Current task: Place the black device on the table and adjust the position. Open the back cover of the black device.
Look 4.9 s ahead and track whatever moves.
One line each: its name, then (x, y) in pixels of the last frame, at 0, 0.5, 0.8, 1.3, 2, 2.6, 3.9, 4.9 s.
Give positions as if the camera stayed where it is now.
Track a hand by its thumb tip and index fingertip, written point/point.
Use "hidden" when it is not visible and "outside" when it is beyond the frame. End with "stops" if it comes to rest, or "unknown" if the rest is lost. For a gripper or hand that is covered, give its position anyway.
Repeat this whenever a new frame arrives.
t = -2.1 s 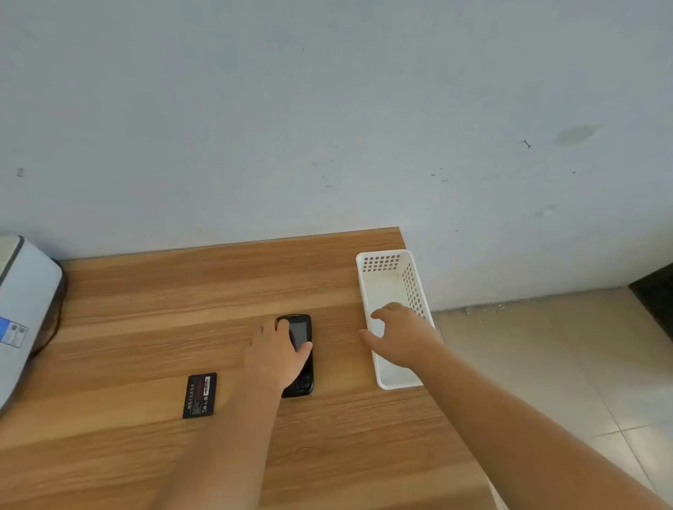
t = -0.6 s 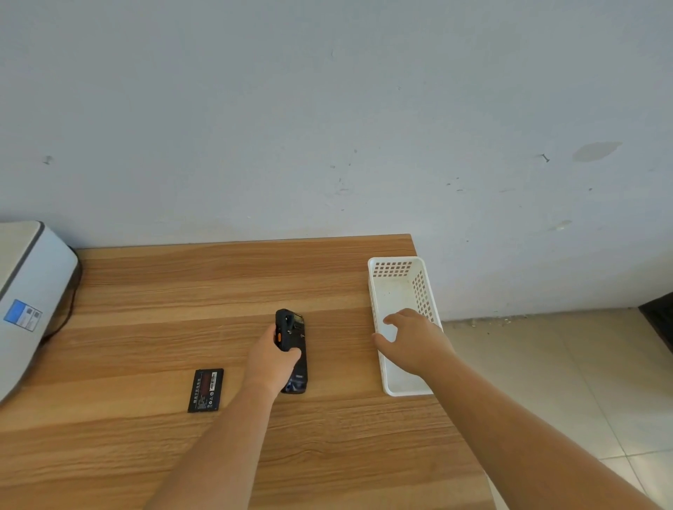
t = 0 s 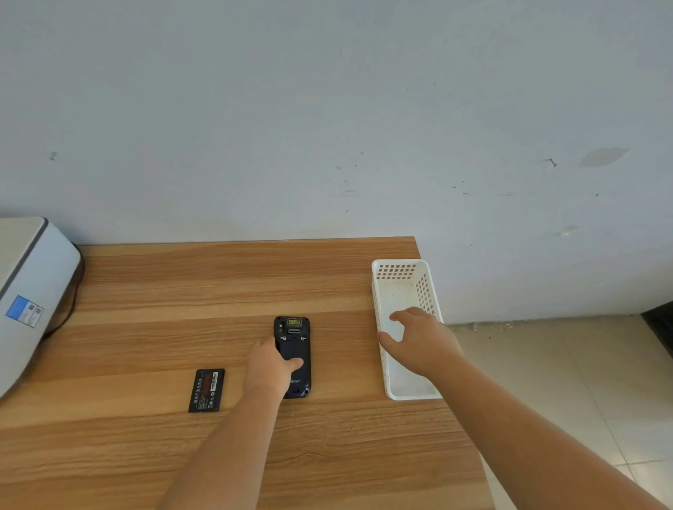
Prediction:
left hand: (303, 359)/(287, 350) (285, 342)/(270, 336) (269, 340)/(262, 323) (258, 357)/(253, 339) (278, 334)/(280, 330) (278, 335)/(281, 333) stops
right hand: (380, 328)/(391, 311) (362, 324)/(374, 309) (327, 325)/(340, 309) (301, 352)/(313, 338) (306, 335)/(305, 330) stops

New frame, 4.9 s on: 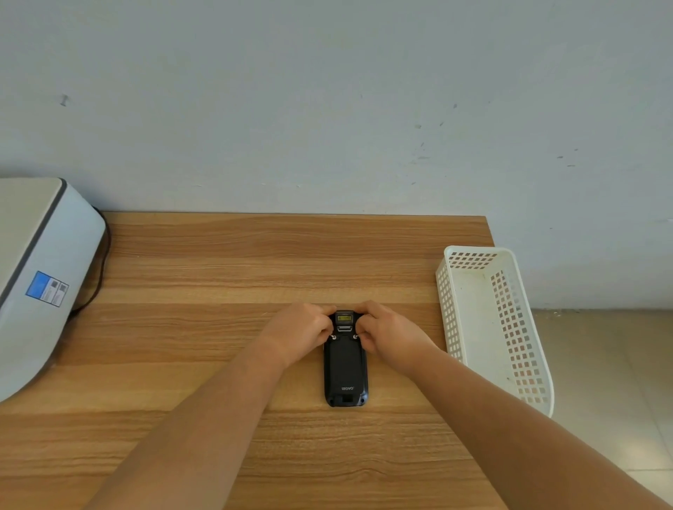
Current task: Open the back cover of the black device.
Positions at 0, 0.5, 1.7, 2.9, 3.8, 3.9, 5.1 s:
left hand: (330, 328)/(331, 332) (330, 327)/(333, 329) (331, 329)/(331, 326) (329, 327)/(330, 327) (332, 338)/(328, 328) (333, 338)/(330, 326) (350, 397)/(325, 341)
right hand: (360, 331)/(359, 327) (358, 332)/(360, 330) (343, 359)/(362, 310) (342, 358)/(364, 311) (343, 356)/(364, 311) (344, 356)/(365, 310) (345, 351)/(347, 329)

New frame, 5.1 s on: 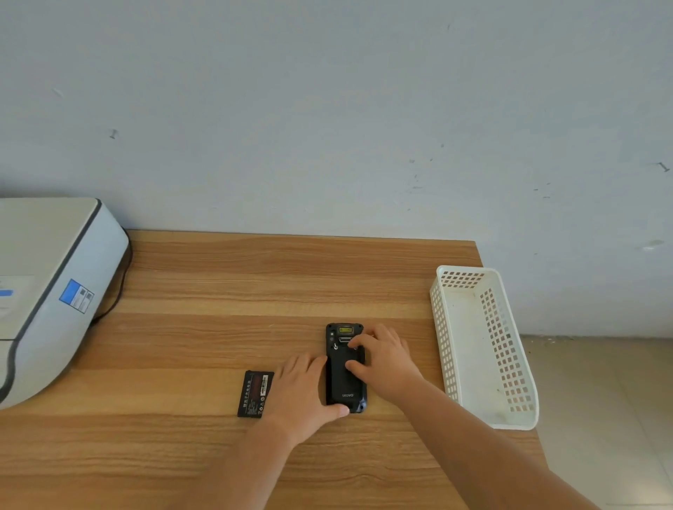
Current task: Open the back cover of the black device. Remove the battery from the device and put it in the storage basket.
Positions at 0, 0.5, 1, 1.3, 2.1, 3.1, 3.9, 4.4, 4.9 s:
black back cover: (345, 374) (345, 376) (347, 374) (344, 370) (380, 362) (399, 388) (409, 392) stops
left hand: (350, 401)/(327, 351) (351, 401)/(327, 355) (332, 373)/(332, 367) (323, 364)/(334, 368) (328, 352)/(327, 354) (324, 367)/(314, 349) (305, 366)/(299, 351) (304, 367)/(298, 353) (296, 364)/(290, 363)
right hand: (346, 359)/(348, 339) (336, 357)/(346, 339) (354, 357)/(352, 338) (336, 381)/(354, 338) (367, 373)/(392, 337) (385, 376)/(406, 345) (347, 392)/(339, 358) (344, 393)/(339, 355) (333, 376)/(348, 351)

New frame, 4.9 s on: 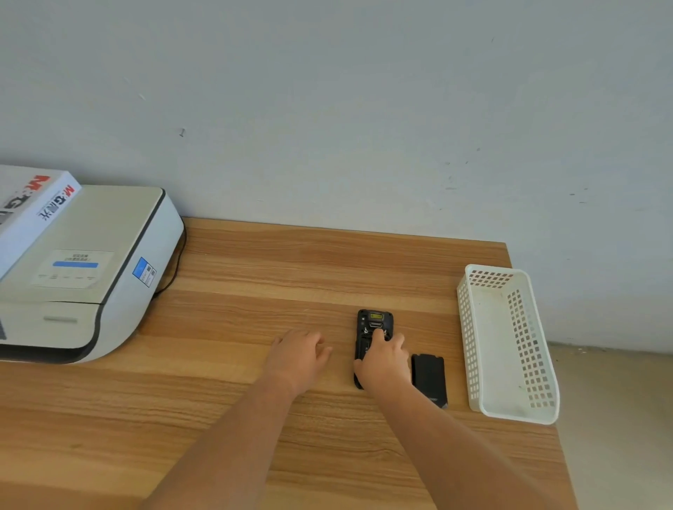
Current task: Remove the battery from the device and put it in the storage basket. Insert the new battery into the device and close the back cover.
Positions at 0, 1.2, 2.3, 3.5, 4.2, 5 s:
black battery with label: (294, 363) (294, 363) (294, 363) (295, 369) (294, 368) (376, 360)
black battery with label: (370, 350) (496, 326) (489, 356) stops
left hand: (330, 345)/(323, 344) (360, 349)/(352, 354) (358, 344)/(351, 342) (303, 378)/(303, 344) (295, 385)/(299, 343) (372, 378)/(376, 343)
right hand: (362, 359)/(376, 338) (484, 338)/(506, 314) (490, 319)/(498, 311) (383, 360)/(396, 337) (390, 366)/(397, 350) (413, 363)/(420, 356)

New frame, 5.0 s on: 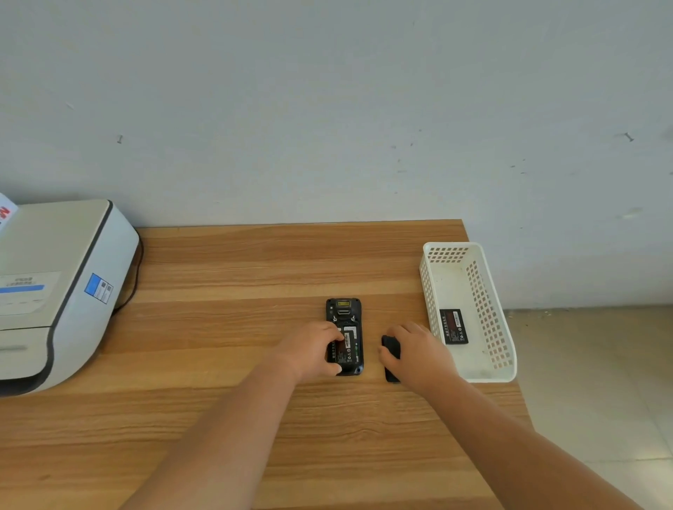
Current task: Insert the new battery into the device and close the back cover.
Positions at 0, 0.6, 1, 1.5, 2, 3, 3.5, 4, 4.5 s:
black back cover: (391, 358) (391, 358) (391, 358) (391, 358) (391, 358) (391, 358) (390, 359) (394, 360) (347, 329)
left hand: (342, 363)/(344, 329) (347, 357)/(349, 327) (347, 353)/(349, 324) (341, 352)/(340, 318) (340, 351)/(336, 322) (336, 350)/(334, 320) (330, 348)/(323, 350) (333, 344)/(330, 350) (340, 321)/(337, 323)
right hand: (379, 342)/(386, 335) (381, 338)/(387, 328) (379, 337)/(385, 325) (366, 341)/(369, 321) (349, 352)/(350, 327) (356, 347)/(354, 320) (401, 379)/(394, 331) (396, 344)/(389, 337) (351, 310)/(346, 302)

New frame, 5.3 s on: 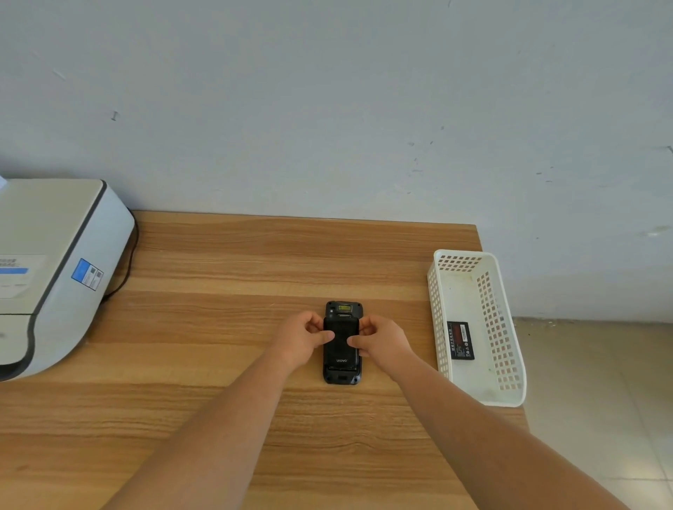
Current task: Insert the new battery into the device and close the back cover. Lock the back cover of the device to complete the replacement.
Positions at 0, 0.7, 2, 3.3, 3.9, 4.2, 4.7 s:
left hand: (333, 334)/(326, 330) (335, 340)/(330, 335) (336, 346)/(337, 327) (345, 354)/(339, 340) (336, 326)/(329, 312) (338, 327)/(337, 311) (339, 329)/(335, 317)
right hand: (349, 342)/(353, 331) (353, 350)/(355, 340) (352, 346)/(352, 326) (348, 365)/(352, 341) (351, 329)/(356, 314) (351, 330)/(353, 310) (349, 330)/(353, 317)

